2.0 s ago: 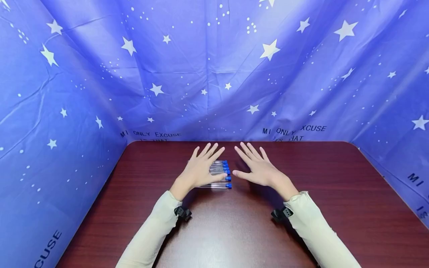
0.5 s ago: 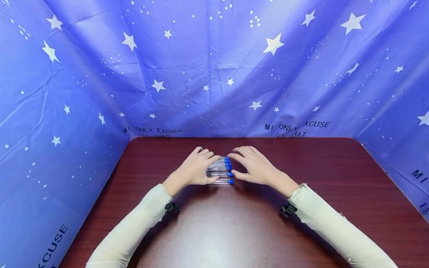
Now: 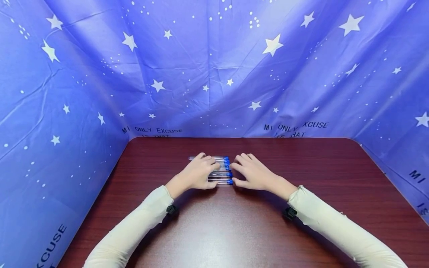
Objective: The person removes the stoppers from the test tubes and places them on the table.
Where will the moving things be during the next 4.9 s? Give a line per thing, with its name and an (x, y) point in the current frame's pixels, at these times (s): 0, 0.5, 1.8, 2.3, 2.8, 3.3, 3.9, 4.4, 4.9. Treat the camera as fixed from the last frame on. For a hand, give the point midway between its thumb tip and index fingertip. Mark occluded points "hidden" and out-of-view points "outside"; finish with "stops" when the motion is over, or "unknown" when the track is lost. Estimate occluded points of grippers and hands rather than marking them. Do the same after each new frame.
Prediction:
clear test tube: (210, 182) (210, 182) (210, 183) (210, 179) (212, 163) (212, 153) (216, 154) stops
blue stopper: (231, 182) (231, 182) (230, 183) (230, 178) (233, 162) (237, 154) stops
left hand: (223, 176) (223, 180) (221, 185) (221, 180) (222, 163) (224, 154) (227, 155) stops
right hand: (238, 175) (239, 181) (237, 184) (238, 180) (241, 164) (244, 156) stops

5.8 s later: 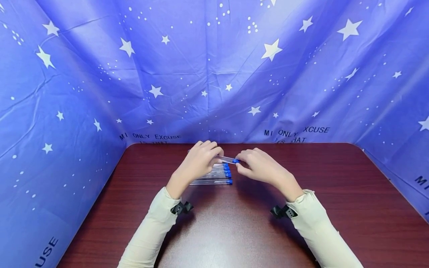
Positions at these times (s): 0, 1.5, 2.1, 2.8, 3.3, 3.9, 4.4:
right hand: (244, 166) (245, 166) (246, 166) (245, 163) (244, 157) stops

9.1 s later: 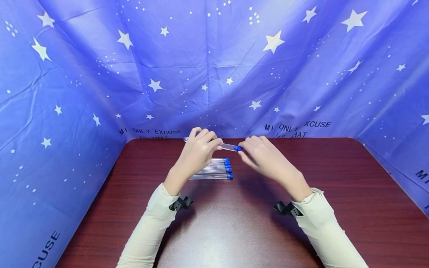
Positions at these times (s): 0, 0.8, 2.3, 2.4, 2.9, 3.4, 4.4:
clear test tube: (211, 144) (211, 145) (218, 169) (218, 173) (218, 182) (219, 188) (219, 190)
blue stopper: (239, 149) (238, 147) (249, 154) (249, 155) (249, 160) (251, 164) (252, 168)
left hand: (227, 145) (227, 145) (233, 171) (234, 174) (234, 184) (234, 188) (235, 190)
right hand: (246, 151) (246, 145) (258, 156) (258, 158) (260, 162) (260, 165) (262, 169)

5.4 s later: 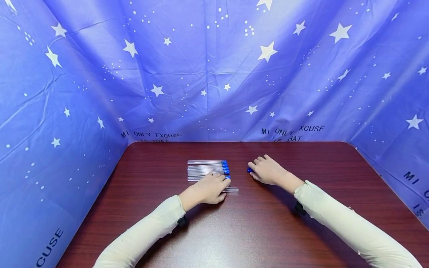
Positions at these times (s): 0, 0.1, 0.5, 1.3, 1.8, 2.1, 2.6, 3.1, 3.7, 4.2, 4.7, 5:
clear test tube: (208, 179) (208, 179) (208, 179) (208, 179) (208, 179) (208, 179) (208, 179) (207, 178) (209, 170) (210, 156) (213, 153) (214, 154)
blue stopper: (228, 178) (228, 178) (228, 178) (228, 178) (228, 178) (228, 178) (228, 178) (226, 178) (229, 170) (233, 157) (237, 153) (238, 154)
left hand: (231, 190) (231, 190) (232, 190) (227, 177) (222, 175) (221, 176) (222, 178) (222, 179) (223, 170) (224, 158) (225, 155) (228, 156)
right hand: (258, 171) (258, 171) (258, 171) (246, 169) (238, 176) (237, 178) (235, 178) (233, 178) (237, 171) (241, 160) (244, 157) (244, 157)

